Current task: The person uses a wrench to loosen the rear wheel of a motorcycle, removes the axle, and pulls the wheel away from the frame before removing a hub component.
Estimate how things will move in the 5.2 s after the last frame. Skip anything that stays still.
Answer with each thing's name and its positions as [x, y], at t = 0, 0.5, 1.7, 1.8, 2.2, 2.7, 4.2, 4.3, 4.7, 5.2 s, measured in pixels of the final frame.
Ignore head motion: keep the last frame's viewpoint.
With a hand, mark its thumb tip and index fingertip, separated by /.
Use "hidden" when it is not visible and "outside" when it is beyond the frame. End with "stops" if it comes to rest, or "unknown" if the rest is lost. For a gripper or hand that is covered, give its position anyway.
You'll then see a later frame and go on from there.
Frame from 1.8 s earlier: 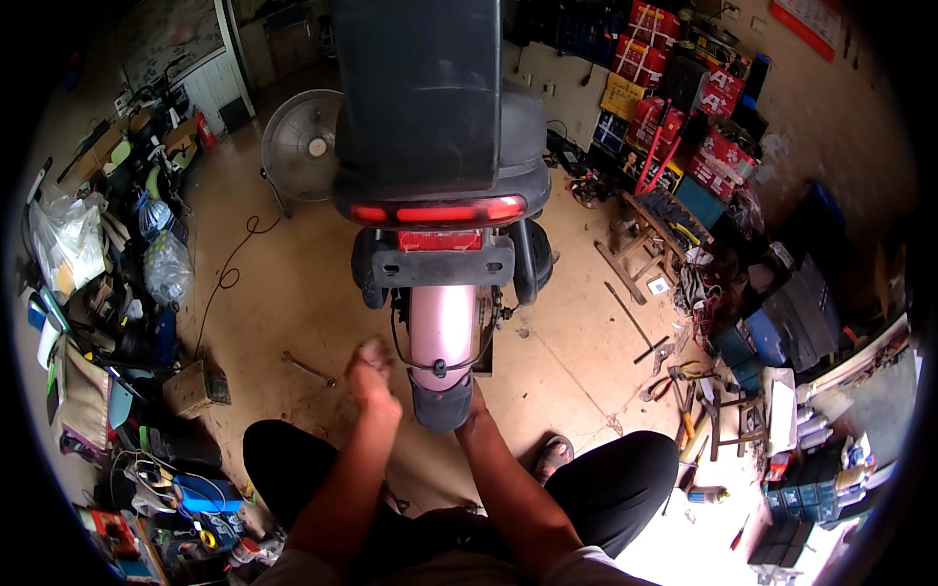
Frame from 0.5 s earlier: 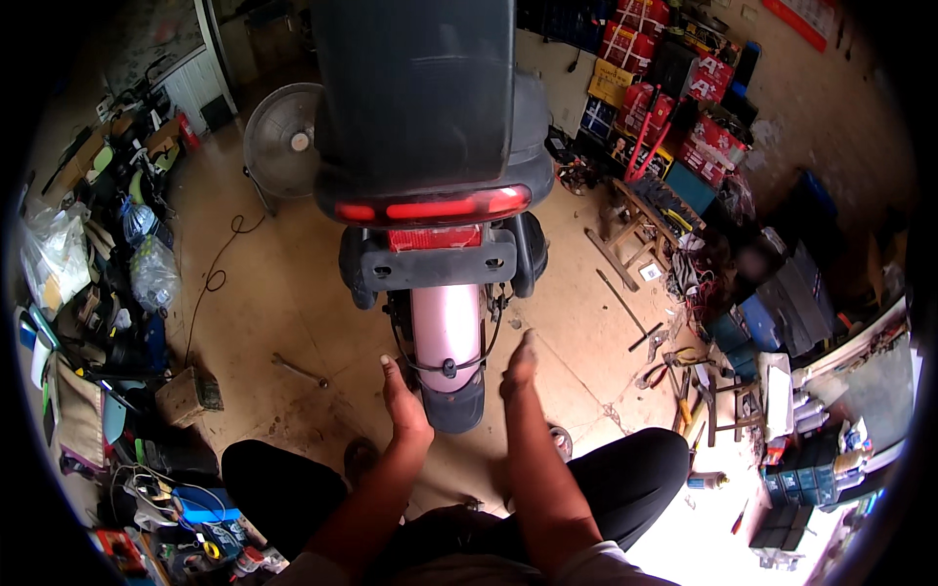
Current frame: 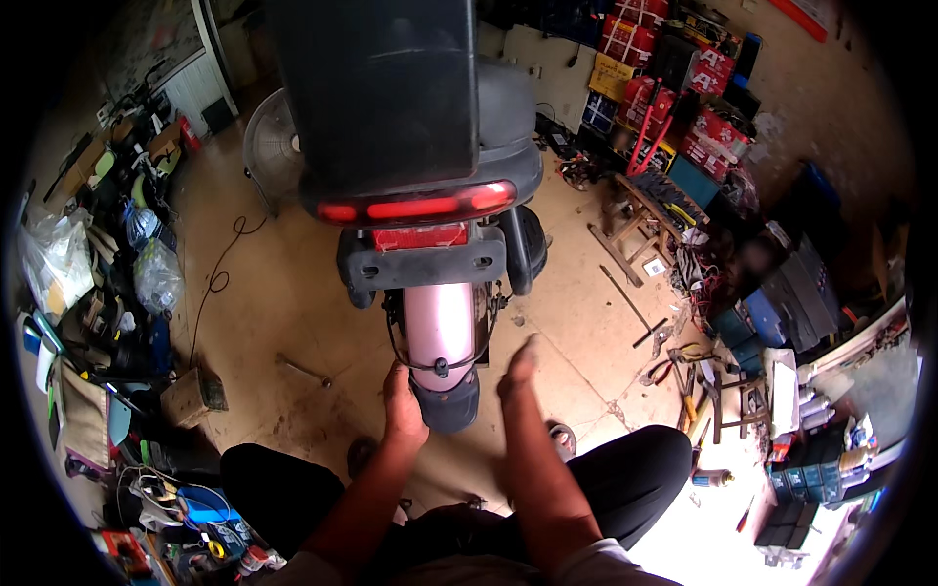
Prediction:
black scooter wheel with tire: hidden hidden hidden hidden hidden hidden [458, 358] [469, 356] [474, 347] [500, 338]
left hand: [393, 358]/[414, 345] [395, 366]/[410, 351] [409, 356]/[423, 350] [404, 360]/[422, 352] [399, 367]/[420, 362] [348, 344]/[367, 327] [466, 387]/[464, 365] [461, 368]/[470, 359] [475, 370]/[471, 361] [415, 353]/[434, 339]
right hand: [526, 337]/[510, 331] [422, 367]/[412, 344] [455, 338]/[435, 338] [450, 340]/[433, 342] [449, 342]/[435, 348] [452, 343]/[437, 353] [492, 341]/[501, 336] [482, 345]/[487, 331] [472, 357]/[487, 326] [542, 354]/[545, 331]

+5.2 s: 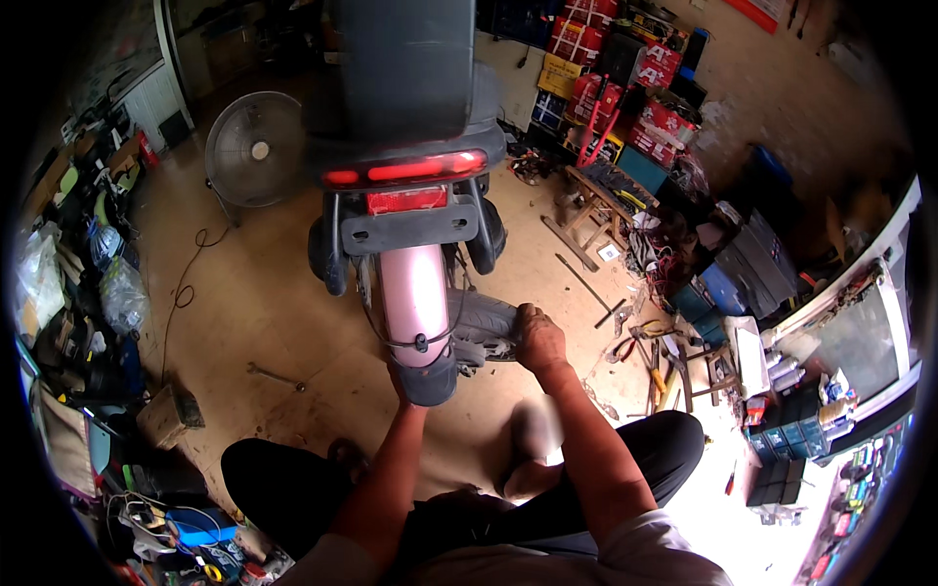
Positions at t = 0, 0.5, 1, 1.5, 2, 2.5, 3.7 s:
black scooter wheel with tire: [481, 328] [521, 325] [519, 268] [519, 268] [519, 268] [522, 269] [544, 263]
left hand: [400, 345]/[418, 330] [497, 376]/[479, 345] [467, 395]/[447, 377] [490, 457]/[489, 429] [498, 493]/[492, 477] [531, 448]/[514, 435] [558, 531]/[546, 525]
right hand: [524, 337]/[525, 315] [561, 327]/[561, 309] [501, 353]/[516, 344] [504, 347]/[514, 341] [499, 317]/[508, 325] [550, 277]/[538, 280] [554, 255]/[562, 275]

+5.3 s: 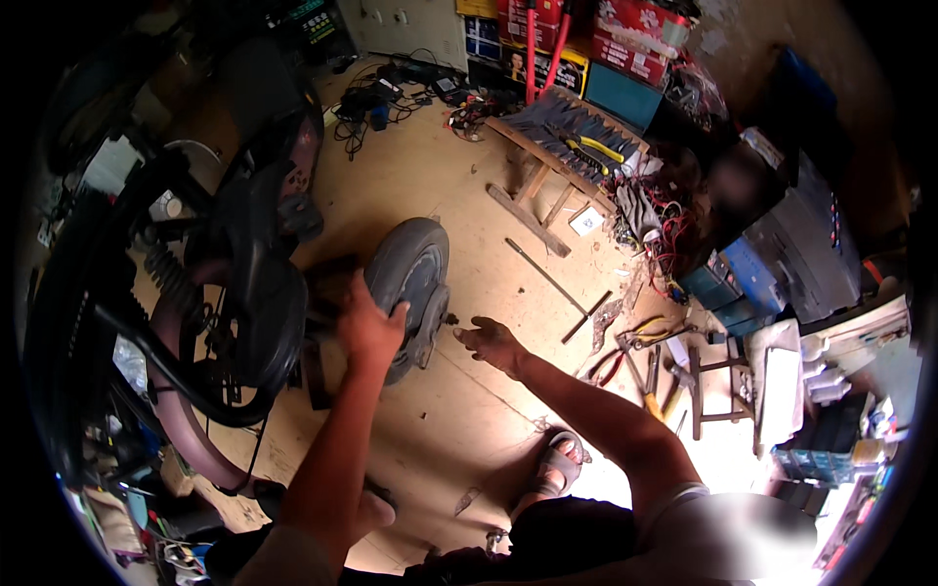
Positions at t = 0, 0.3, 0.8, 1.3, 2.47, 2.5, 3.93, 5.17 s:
black scooter wheel with tire: [406, 297] [412, 306] [408, 323] [414, 327] stops
round drum brake cover: [431, 322] [435, 337] [435, 342] [443, 341] [446, 335] stops
small axle nut: [451, 318] [458, 334] [463, 339] [467, 343] [469, 340] [469, 341] [472, 340] hidden
left hand: [404, 313]/[362, 281] [402, 335]/[368, 300] [393, 298]/[366, 276] [403, 309]/[368, 288] [414, 296]/[377, 273] [414, 296]/[376, 273] [419, 300]/[380, 275] [407, 293]/[371, 267]
right hand: [457, 333]/[473, 323] [462, 351]/[469, 347] [474, 361]/[481, 339] [462, 350]/[467, 332] [470, 345]/[468, 336] [471, 345]/[468, 337] [469, 328]/[469, 338] [459, 329]/[461, 339]

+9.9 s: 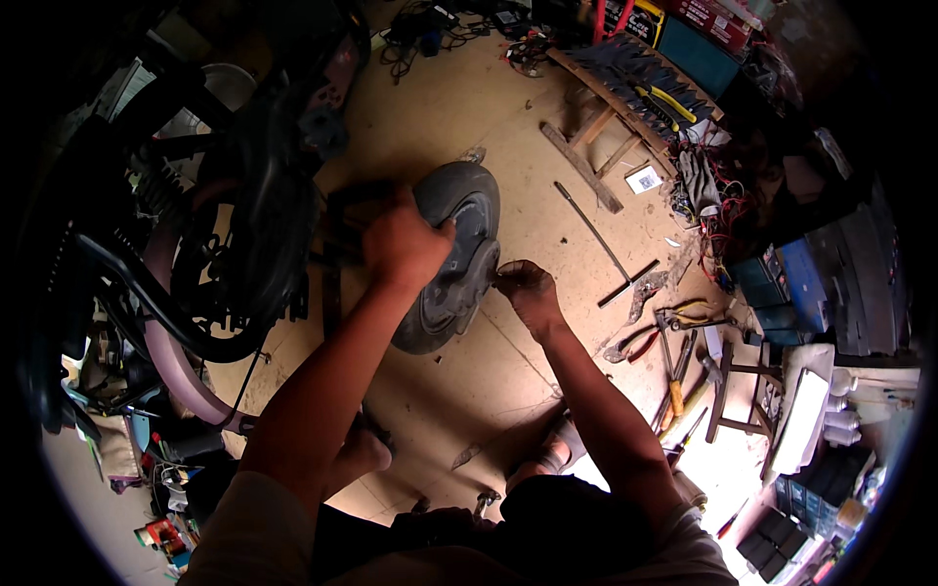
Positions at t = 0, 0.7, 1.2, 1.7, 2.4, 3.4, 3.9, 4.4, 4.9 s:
right hand: [497, 271]/[499, 277] [497, 276]/[500, 278] [498, 277]/[501, 275] [501, 281]/[501, 274] [514, 274]/[507, 286] [473, 262]/[480, 257] [472, 267]/[482, 257] [479, 265]/[493, 256] [485, 288]/[493, 267]

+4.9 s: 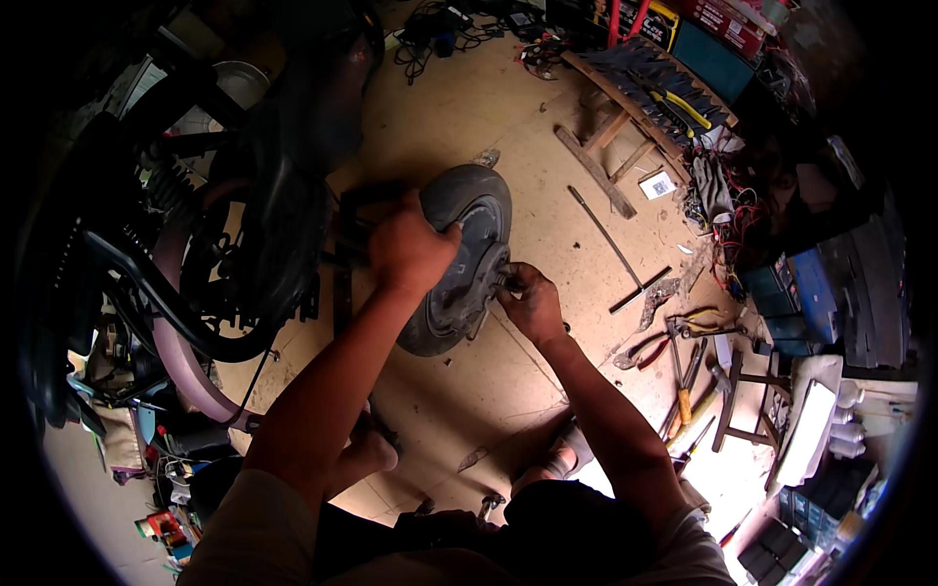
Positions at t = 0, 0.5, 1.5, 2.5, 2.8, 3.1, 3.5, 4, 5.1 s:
small metal axle bracket: [509, 281] [513, 285] [630, 286] [638, 260] stops
right hand: [498, 291]/[506, 271] [501, 291]/[509, 274] [625, 288]/[627, 291] [533, 282]/[553, 272] [476, 286]/[507, 263] [484, 266]/[499, 266] [472, 288]/[511, 249] [478, 281]/[506, 252] [481, 270]/[501, 257]

